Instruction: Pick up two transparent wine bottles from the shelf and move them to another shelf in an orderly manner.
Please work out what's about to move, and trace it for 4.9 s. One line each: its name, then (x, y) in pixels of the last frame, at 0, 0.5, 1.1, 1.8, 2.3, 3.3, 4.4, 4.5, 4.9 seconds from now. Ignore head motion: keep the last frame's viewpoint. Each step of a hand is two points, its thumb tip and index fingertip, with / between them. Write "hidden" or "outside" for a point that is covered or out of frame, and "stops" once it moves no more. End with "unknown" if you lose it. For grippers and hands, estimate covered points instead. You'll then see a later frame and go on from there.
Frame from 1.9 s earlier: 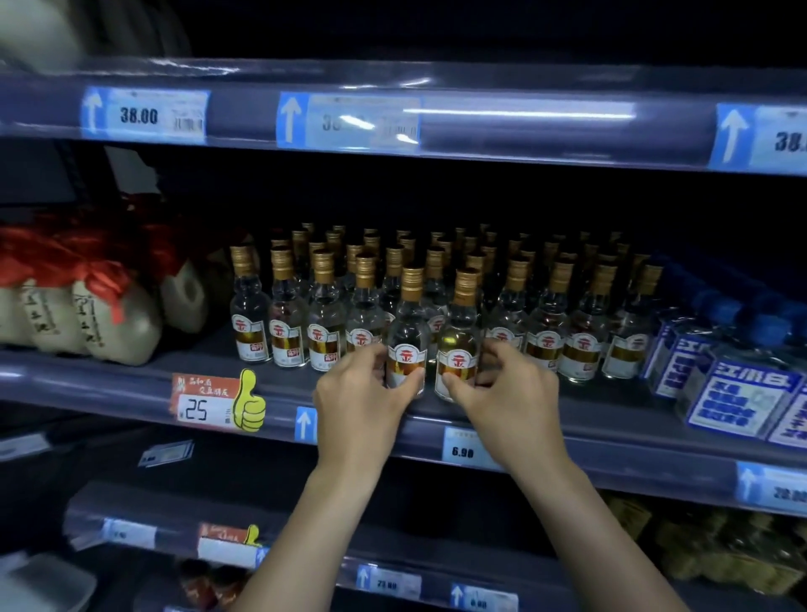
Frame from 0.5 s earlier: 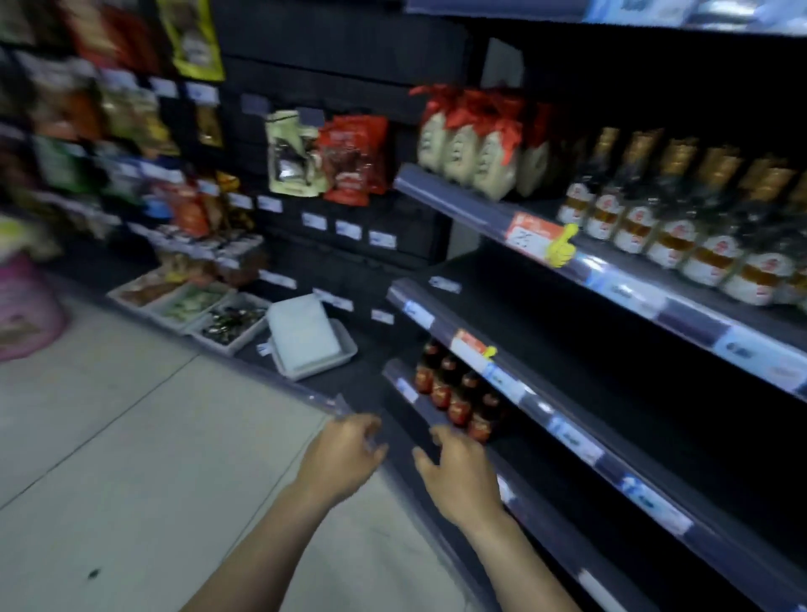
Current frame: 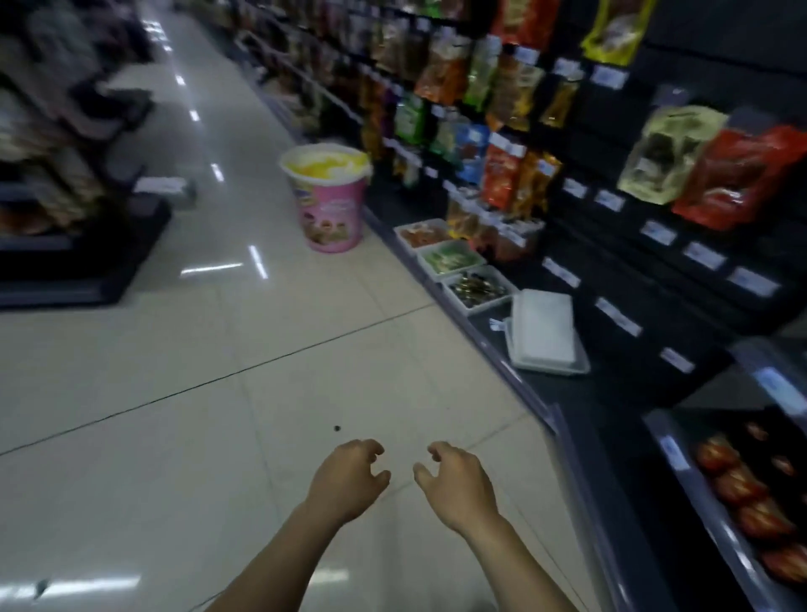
left hand: (391, 470)/(382, 446) (189, 384)/(177, 378) outside outside outside outside outside outside outside
right hand: (414, 462)/(428, 446) (241, 368)/(252, 357) (62, 289)/(68, 288) outside outside outside outside outside outside

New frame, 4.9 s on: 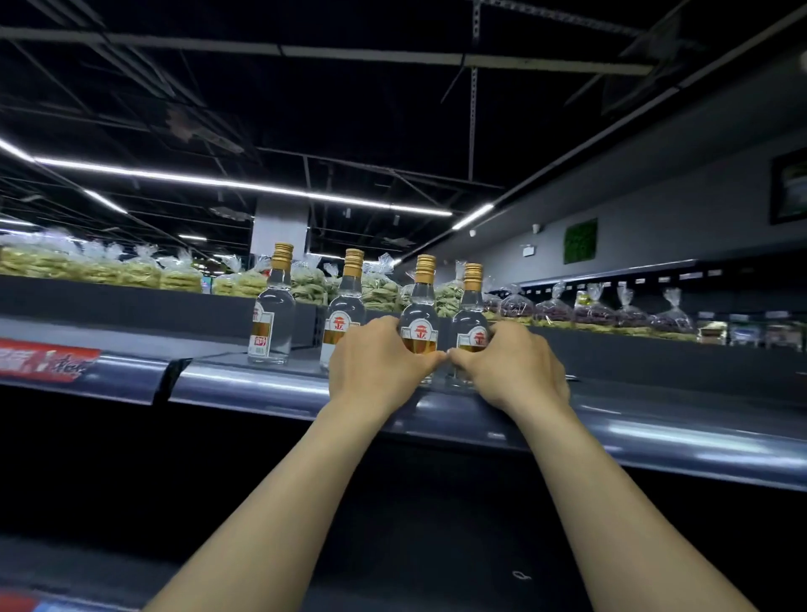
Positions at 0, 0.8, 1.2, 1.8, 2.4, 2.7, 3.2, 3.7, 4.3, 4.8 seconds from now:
small clear gold-capped bottle: (420, 324) (718, 335) outside hidden hidden hidden hidden hidden hidden hidden
small clear gold-capped bottle: (470, 329) outside hidden hidden hidden hidden hidden hidden hidden hidden
left hand: (449, 346)/(397, 348) (762, 384)/(705, 368) unknown
right hand: (450, 344)/(484, 357) (758, 398)/outside unknown

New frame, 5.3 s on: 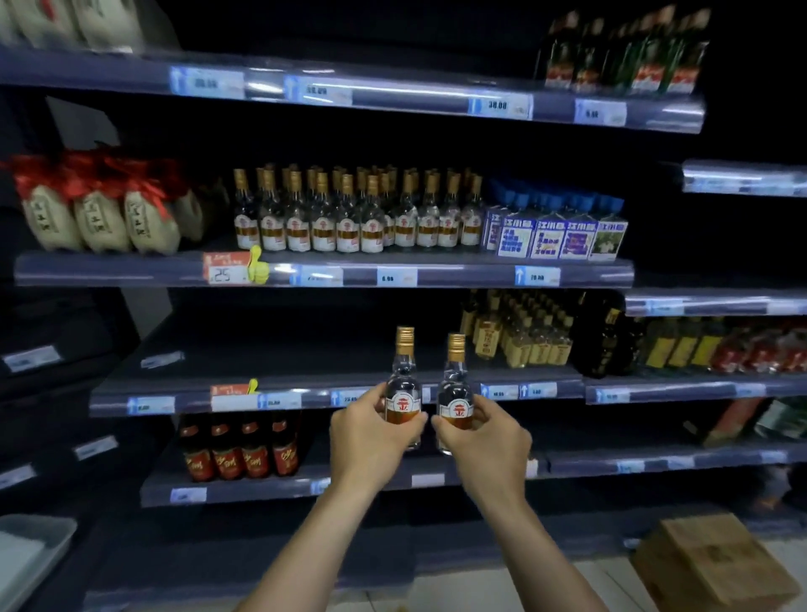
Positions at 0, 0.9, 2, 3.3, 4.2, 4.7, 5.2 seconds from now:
small clear gold-capped bottle: (402, 394) (409, 215) (398, 227) hidden hidden hidden hidden
small clear gold-capped bottle: (455, 397) (443, 218) (427, 230) hidden hidden hidden hidden
left hand: (428, 415)/(414, 403) (427, 226)/(411, 215) (409, 238)/(387, 233) outside/(137, 602) unknown
right hand: (433, 421)/(446, 415) (428, 230)/(444, 219) (419, 250)/(431, 239) (220, 549)/(218, 525) unknown

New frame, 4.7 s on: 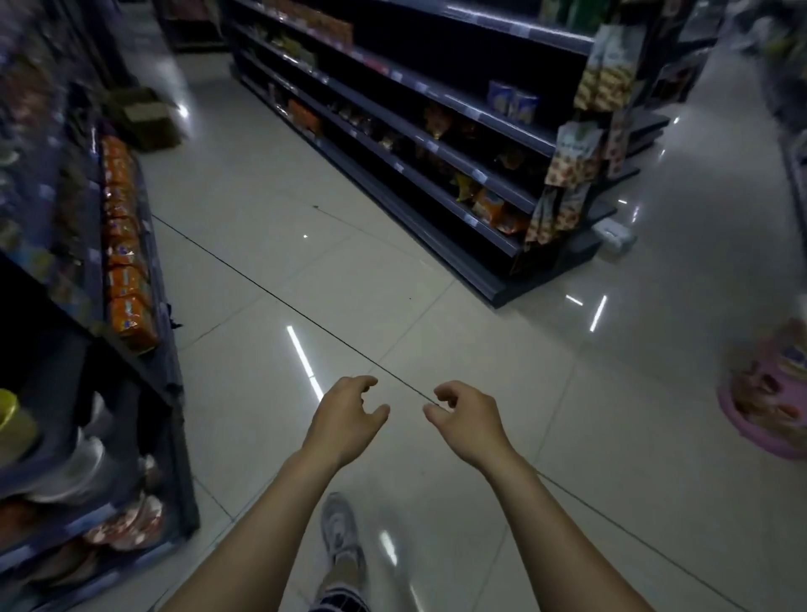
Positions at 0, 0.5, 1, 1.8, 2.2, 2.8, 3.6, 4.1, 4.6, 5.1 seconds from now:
left hand: (387, 405)/(375, 378) (346, 245)/(340, 238) (352, 153)/(347, 150) (351, 62)/(348, 59) (370, 12)/(368, 5) outside outside outside outside outside
right hand: (424, 405)/(431, 395) (376, 246)/(379, 246) (374, 151)/(379, 153) (367, 59)/(372, 60) (385, 12)/(389, 11) outside outside outside outside outside

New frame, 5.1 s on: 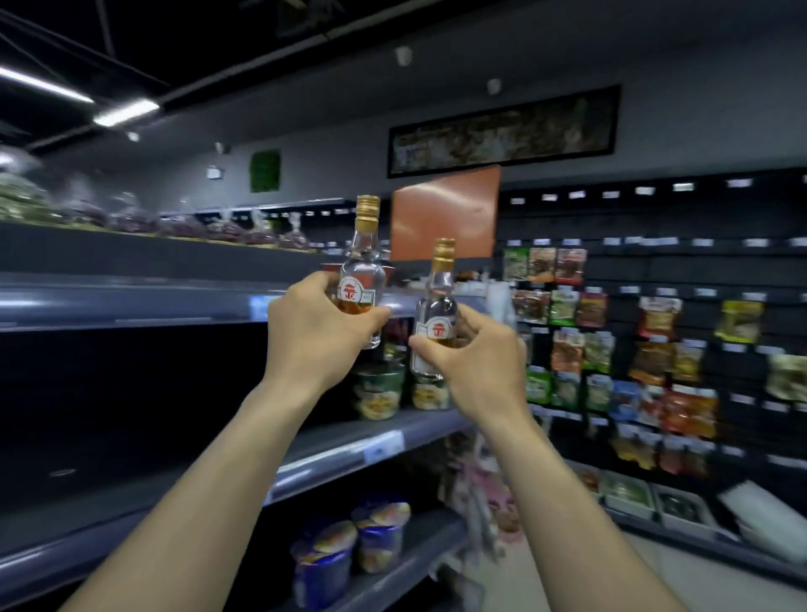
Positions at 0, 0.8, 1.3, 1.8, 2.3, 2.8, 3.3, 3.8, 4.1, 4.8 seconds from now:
small clear gold-capped bottle: (361, 279) (748, 447) outside outside outside outside outside outside outside outside
small clear gold-capped bottle: (436, 317) outside outside outside outside outside outside outside outside outside
left hand: (394, 305)/(360, 302) (776, 470)/(759, 458) outside outside outside outside outside outside outside outside
right hand: (408, 339)/(425, 325) outside outside outside outside outside outside outside outside outside

